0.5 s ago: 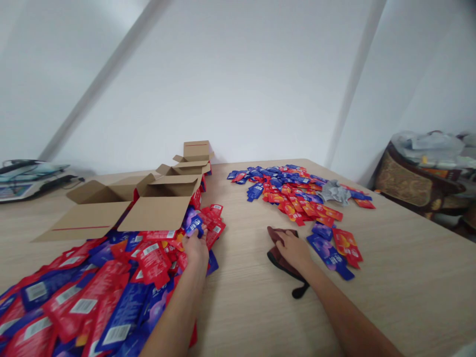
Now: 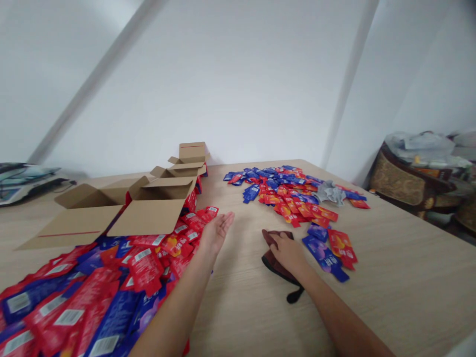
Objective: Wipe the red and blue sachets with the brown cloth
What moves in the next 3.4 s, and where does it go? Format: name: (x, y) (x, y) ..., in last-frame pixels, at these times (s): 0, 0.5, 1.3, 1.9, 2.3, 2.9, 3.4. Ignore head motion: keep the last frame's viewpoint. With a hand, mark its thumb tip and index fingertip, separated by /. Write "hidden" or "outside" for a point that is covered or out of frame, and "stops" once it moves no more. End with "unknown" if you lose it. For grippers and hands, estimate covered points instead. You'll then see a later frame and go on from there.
brown cloth: (277, 257) (279, 257) (262, 279) (261, 293) (263, 281) (266, 262) (261, 276)
red sachet: hidden (285, 214) (272, 249) (264, 255) (255, 236) (253, 251) (261, 243)
left hand: (222, 217)/(224, 214) (282, 204)/(280, 205) (247, 259)/(246, 262) (245, 251)/(243, 254) (243, 240)/(242, 244) (249, 246)/(249, 256) (246, 245)/(243, 253)
right hand: (274, 243)/(271, 237) (274, 243)/(271, 238) (260, 259)/(252, 248) (246, 278)/(240, 271) unknown

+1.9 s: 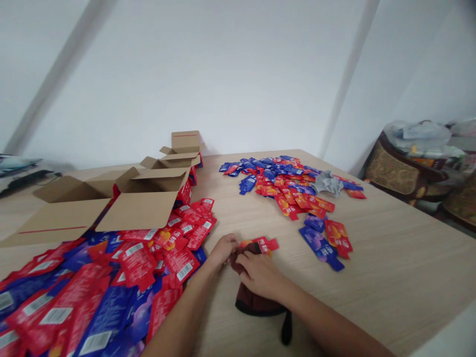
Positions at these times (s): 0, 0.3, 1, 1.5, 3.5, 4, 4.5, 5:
brown cloth: (257, 284) (259, 272) (262, 253) (257, 267) (282, 268) (276, 258) (267, 251) (275, 247)
red sachet: (260, 246) (251, 228) (249, 242) (257, 234) hidden hidden hidden hidden
red sachet: hidden hidden hidden hidden (290, 210) (252, 222) (250, 243) (254, 241)
left hand: (241, 243)/(238, 245) (238, 233)/(237, 236) (245, 238)/(245, 247) (242, 237)/(239, 245) (292, 208)/(291, 211) (247, 226)/(250, 228) (248, 248)/(246, 254) (248, 245)/(249, 249)

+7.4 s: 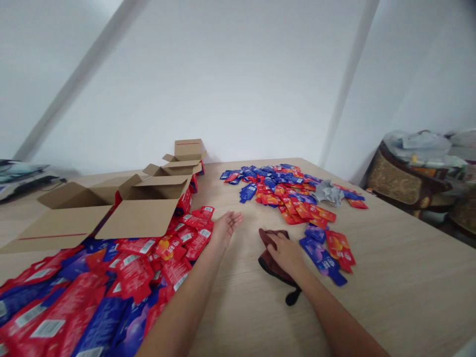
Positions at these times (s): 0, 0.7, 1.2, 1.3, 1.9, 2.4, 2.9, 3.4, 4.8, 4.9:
brown cloth: (275, 257) (273, 257) (257, 269) (270, 264) (278, 259) (272, 254) (269, 269) (273, 255) stops
red sachet: hidden (227, 220) (227, 220) (227, 220) (227, 220) (227, 220) (227, 220) (227, 220) (179, 238) (175, 240)
red sachet: hidden hidden (271, 251) (254, 250) (256, 250) (252, 250) (248, 260) (204, 224) hidden hidden
right hand: (271, 244)/(268, 236) (273, 242)/(267, 233) (257, 256)/(251, 244) (266, 252)/(261, 243) (275, 245)/(272, 238) (270, 245)/(264, 230) (263, 253)/(258, 243) (272, 243)/(268, 235) stops

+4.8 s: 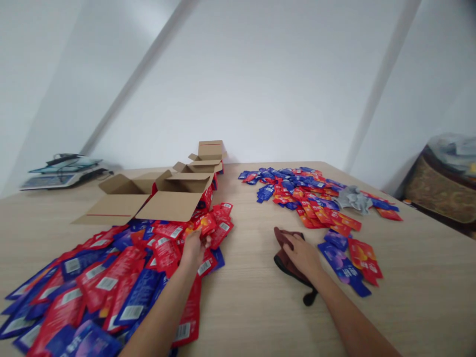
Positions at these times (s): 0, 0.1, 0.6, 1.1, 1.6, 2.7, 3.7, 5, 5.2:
brown cloth: (290, 256) (290, 256) (290, 256) (288, 256) (284, 254) (284, 257) (282, 258) (284, 244) (285, 246)
red sachet: (204, 225) (201, 226) (163, 234) hidden hidden hidden hidden hidden hidden
bunch of red and blue sachets: (309, 208) (309, 208) (309, 208) (309, 208) (309, 208) (283, 210) (294, 211) stops
red sachet: hidden hidden hidden hidden hidden hidden (263, 223) (272, 246) (273, 247)

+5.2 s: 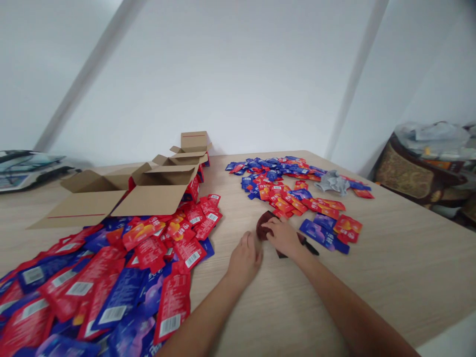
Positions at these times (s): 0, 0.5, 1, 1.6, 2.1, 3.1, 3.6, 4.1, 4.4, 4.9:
brown cloth: (273, 231) (279, 226) (285, 226) (277, 229) (277, 228) (275, 226) (276, 224) (264, 230) (280, 227) (254, 258)
red sachet: (261, 233) (266, 237) (267, 230) (256, 235) (237, 217) hidden hidden hidden hidden hidden
red sachet: hidden hidden hidden hidden hidden hidden (266, 198) (253, 239) (256, 236) (265, 232)
left hand: (257, 253)/(255, 236) (262, 253)/(260, 237) (257, 245)/(258, 244) (251, 237)/(252, 246) (234, 227)/(235, 232) (241, 207)/(242, 208) (267, 197)/(265, 201) (244, 235)/(242, 241) (247, 235)/(241, 243) (244, 236)/(245, 241)
right hand: (270, 233)/(262, 227) (277, 227)/(268, 216) (284, 218)/(279, 208) (273, 228)/(265, 219) (276, 228)/(269, 219) (274, 228)/(268, 219) (276, 227)/(268, 216) (267, 233)/(259, 218) (278, 229)/(271, 222) (254, 257)/(241, 260)

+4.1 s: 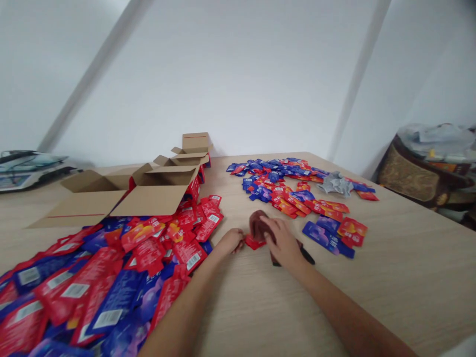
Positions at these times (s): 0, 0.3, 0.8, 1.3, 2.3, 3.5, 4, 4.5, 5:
brown cloth: (266, 231) (283, 229) (256, 260) (293, 221) (262, 243) (280, 233) (279, 232) (279, 233) (286, 229)
red sachet: (254, 241) (258, 238) (267, 233) (264, 235) (249, 247) (139, 235) stops
red sachet: hidden hidden hidden hidden hidden hidden hidden (274, 205) (251, 230)
left hand: (246, 237)/(244, 243) (248, 237)/(243, 244) (246, 237)/(247, 242) (254, 242)/(249, 243) (253, 238)/(255, 243) (166, 220)/(164, 225) (265, 204)/(264, 202) (267, 203)/(265, 199) (247, 231)/(246, 232)
right hand: (269, 234)/(261, 219) (280, 231)/(273, 223) (255, 259)/(242, 262) (300, 217)/(293, 207) (261, 241)/(252, 228) (278, 234)/(272, 225) (278, 234)/(270, 225) (278, 233)/(270, 226) (286, 227)/(279, 218)

